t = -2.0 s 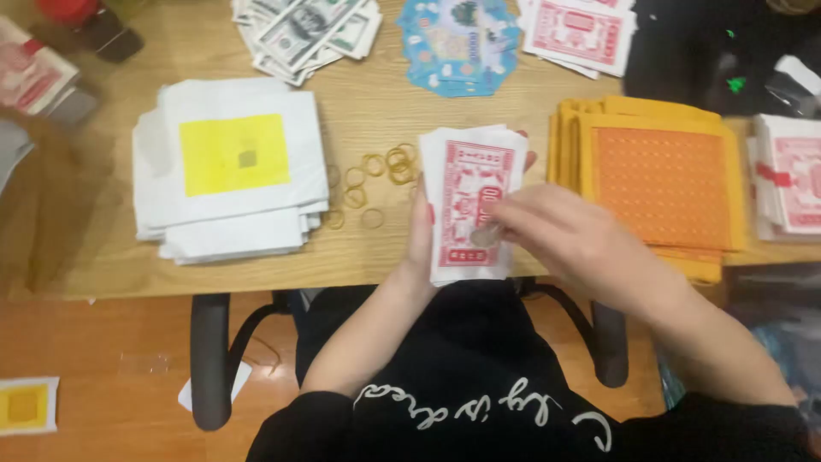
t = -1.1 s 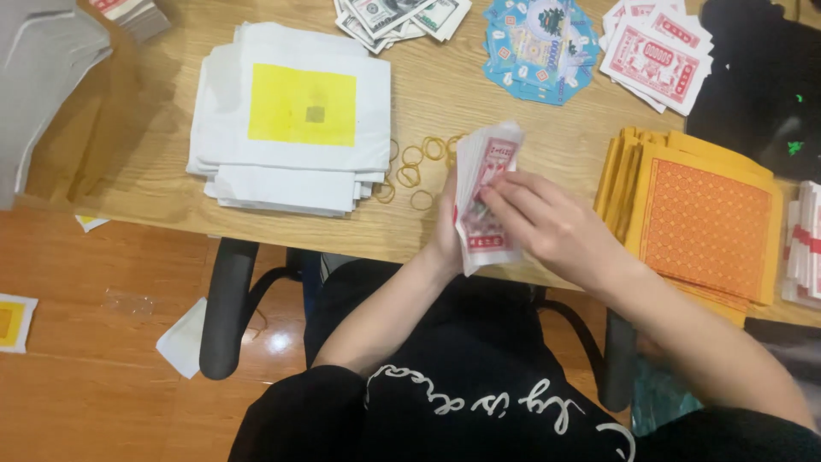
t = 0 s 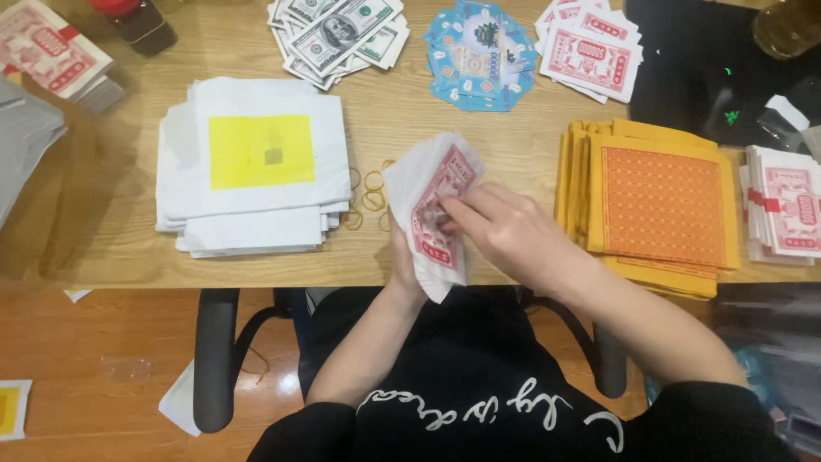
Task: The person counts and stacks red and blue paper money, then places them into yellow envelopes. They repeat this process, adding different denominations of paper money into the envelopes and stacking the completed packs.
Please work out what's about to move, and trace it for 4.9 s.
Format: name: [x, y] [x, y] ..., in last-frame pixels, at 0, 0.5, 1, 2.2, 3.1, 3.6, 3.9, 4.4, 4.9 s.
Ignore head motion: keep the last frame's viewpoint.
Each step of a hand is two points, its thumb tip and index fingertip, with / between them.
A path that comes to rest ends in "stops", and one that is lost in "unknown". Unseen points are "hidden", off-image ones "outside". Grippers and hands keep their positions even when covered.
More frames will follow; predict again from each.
stack of red paper money: [434, 216] [461, 207] [460, 202] [446, 192] [404, 144] [402, 158] [407, 157] [411, 151] [538, 151]
red lighter: [437, 218] [443, 214] hidden [441, 180] [516, 120] stops
black computer mouse: [727, 92] [727, 92] [727, 92] [727, 92] [750, 85] [724, 80] [716, 83] [729, 75] [756, 92]
left hand: [404, 172]/[453, 152] [415, 178]/[453, 140] [393, 137]/[430, 92] [315, 171]/[344, 135] [374, 172]/[359, 143] [378, 176]/[368, 141] [379, 175]/[370, 142] [382, 171]/[367, 134] [487, 181]/[465, 152]
right hand: [447, 218]/[447, 204] [458, 213]/[451, 201] [452, 214]/[450, 210] [435, 202]/[436, 173] [723, 78]/[782, 54] [702, 92]/[741, 54] [699, 94]/[725, 62] [698, 85]/[755, 47] [531, 178]/[545, 151]

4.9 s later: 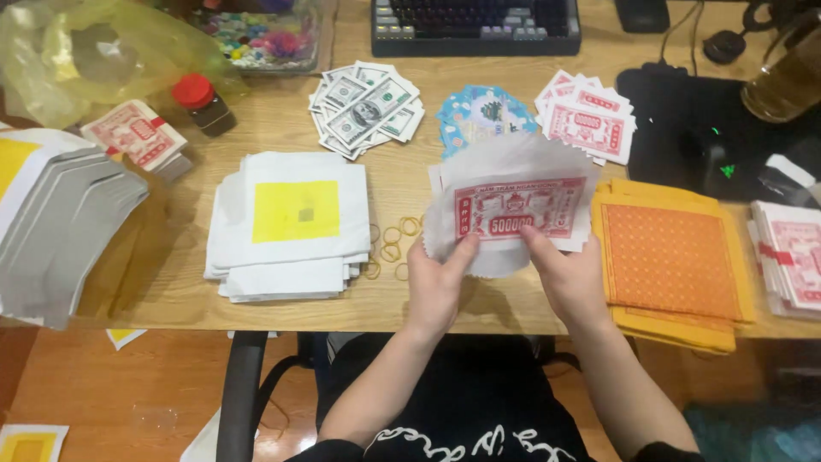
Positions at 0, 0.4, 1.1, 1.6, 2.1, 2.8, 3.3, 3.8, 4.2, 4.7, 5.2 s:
stack of red paper money: [511, 208] [520, 220] [504, 228] [505, 233] [493, 231] [494, 231] [475, 265] stops
small batch of red paper money: hidden hidden hidden hidden hidden hidden [492, 232] [511, 220] [504, 213] [481, 226] [583, 126]
left hand: [482, 234]/[463, 210] [479, 247]/[460, 220] [468, 253]/[449, 226] [464, 256]/[458, 236] [461, 258]/[454, 239] [462, 260]/[456, 240] [468, 278]/[397, 219] [477, 212]/[474, 206] [476, 218]/[478, 192] [463, 225]/[469, 208] [451, 227]/[453, 207]
right hand: [524, 232]/[536, 208] [576, 223]/[611, 155] [558, 228]/[580, 171] [556, 192]/[568, 163] [545, 195]/[563, 169] [548, 190]/[562, 188] [540, 234]/[550, 172] [542, 226]/[572, 157] [517, 218]/[527, 193] [499, 234]/[497, 204] [613, 130]/[609, 128]

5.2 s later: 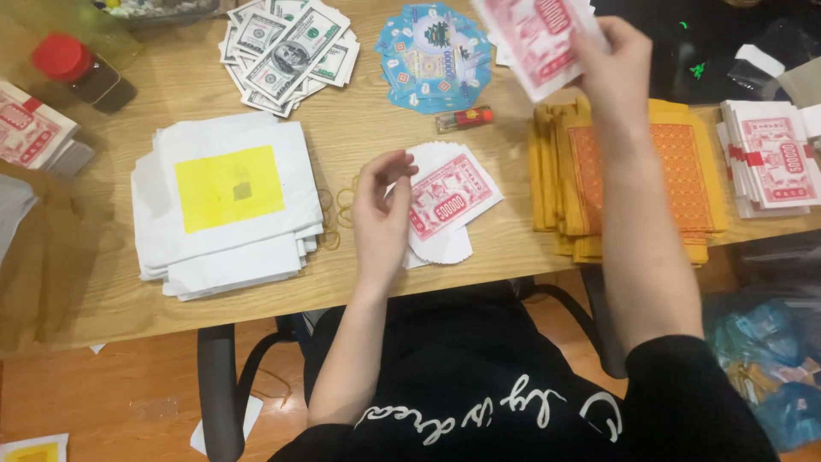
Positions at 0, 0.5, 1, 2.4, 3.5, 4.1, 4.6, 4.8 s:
stack of red paper money: [445, 201] [445, 201] [445, 201] [445, 201] [439, 197] [428, 228] stops
left hand: [404, 179]/[402, 156] [420, 206]/[430, 197] [418, 216]/[430, 210] [420, 226]/[429, 220] [440, 225]/[441, 222] [426, 231]/[415, 234] stops
right hand: [573, 37]/[568, 35] [675, 29]/[700, 15] [654, 74]/[698, 23] [658, 59]/[685, 36] [435, 187]/[446, 167] [462, 231]/[442, 212] [430, 206]/[431, 175] [435, 193]/[427, 131]

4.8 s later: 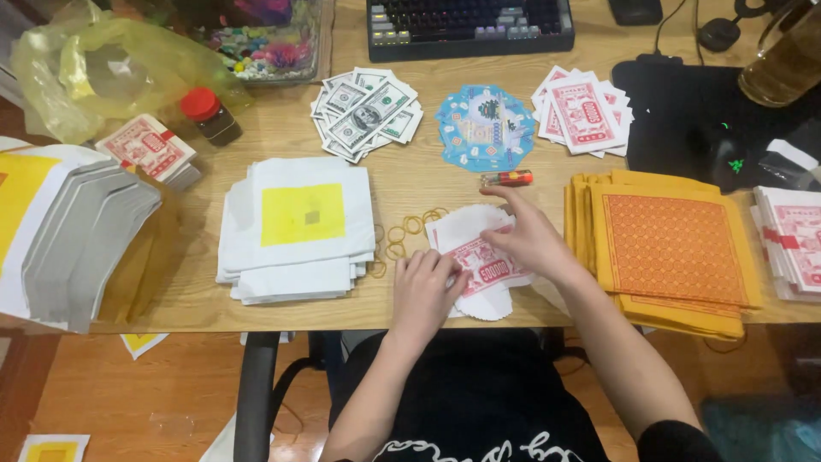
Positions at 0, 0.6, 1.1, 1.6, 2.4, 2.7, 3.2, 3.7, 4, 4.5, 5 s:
stack of red paper money: [478, 261] [500, 259] [483, 250] [487, 255] [485, 258] [472, 250] [459, 261] stops
small batch of red paper money: hidden hidden hidden hidden hidden hidden [486, 259] [485, 232] [484, 236] [556, 137] [589, 117]
left hand: [466, 277]/[455, 274] [493, 262]/[484, 265] [468, 257]/[459, 255] [473, 258]/[465, 267] [474, 262]/[466, 264] [466, 257]/[458, 259] [492, 261]/[476, 226] [465, 252]/[460, 219] [461, 247]/[465, 227] [445, 241]/[443, 225] [418, 241]/[422, 234]
right hand: [481, 239]/[479, 186] [511, 240]/[512, 182] [526, 247]/[529, 181] [518, 250]/[518, 183] [509, 241]/[507, 211] [502, 228]/[499, 222] [503, 246]/[499, 244] [506, 241]/[518, 200] [493, 244]/[497, 205] [595, 138]/[595, 125] [681, 91]/[686, 74]

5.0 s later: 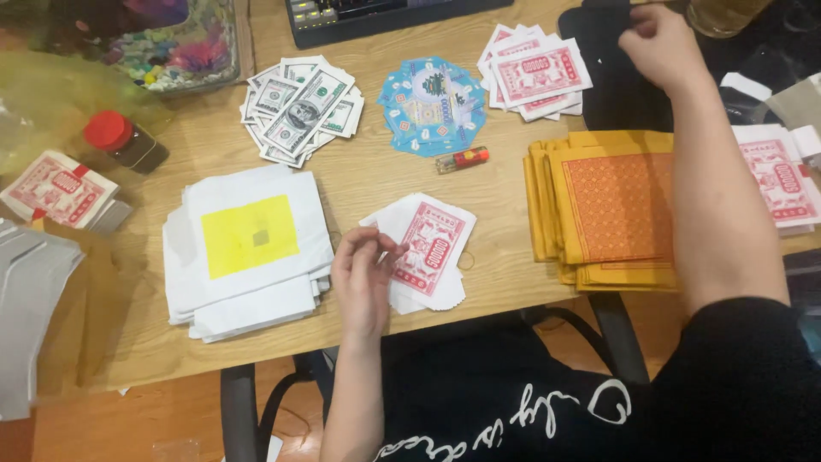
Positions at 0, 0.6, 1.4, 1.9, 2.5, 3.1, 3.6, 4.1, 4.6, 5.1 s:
black computer mouse: [672, 94] [668, 90] [676, 91] [671, 96] [674, 93] [679, 98] [686, 98] [679, 106] [682, 107] [666, 130]
left hand: [375, 244]/[377, 237] [384, 260]/[390, 258] [382, 262]/[390, 260] [382, 264]/[388, 262] [381, 264]/[387, 261] [378, 264]/[383, 264] [378, 265]/[384, 263] [378, 265]/[384, 264] [378, 265]/[383, 263] [380, 270]/[389, 269]
right hand: [627, 36]/[629, 16] [649, 105]/[675, 67] [655, 103]/[677, 66] [645, 102]/[676, 67] [652, 100]/[679, 64] [648, 101]/[676, 68] [648, 97]/[679, 67] [649, 110]/[663, 79] [644, 101]/[678, 70] [656, 67]/[679, 40]

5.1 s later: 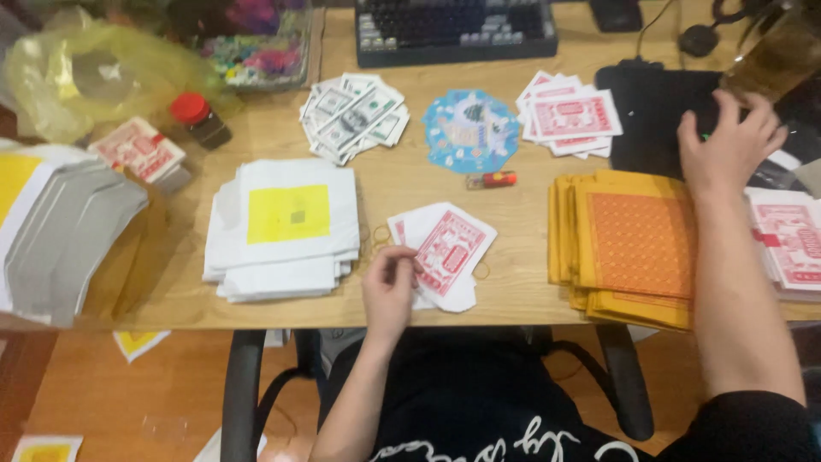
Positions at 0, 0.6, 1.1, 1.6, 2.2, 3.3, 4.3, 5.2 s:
stack of red paper money: [444, 254] [444, 249] [453, 243] [447, 227] [418, 240] [435, 261] stops
black computer mouse: [704, 126] [704, 126] [704, 126] [704, 126] [703, 142] [664, 166] stops
left hand: [406, 258]/[414, 257] [444, 279]/[446, 268] [420, 263]/[368, 230] [440, 244]/[431, 236] [404, 257]/[402, 246] [426, 279]/[424, 264] stops
right hand: [691, 117]/[715, 95] [435, 232]/[430, 198] [471, 229]/[457, 210] [509, 200]/[507, 148] [682, 154]/[722, 127] [459, 224]/[453, 190] [455, 220]/[455, 212] [458, 278]/[458, 255]

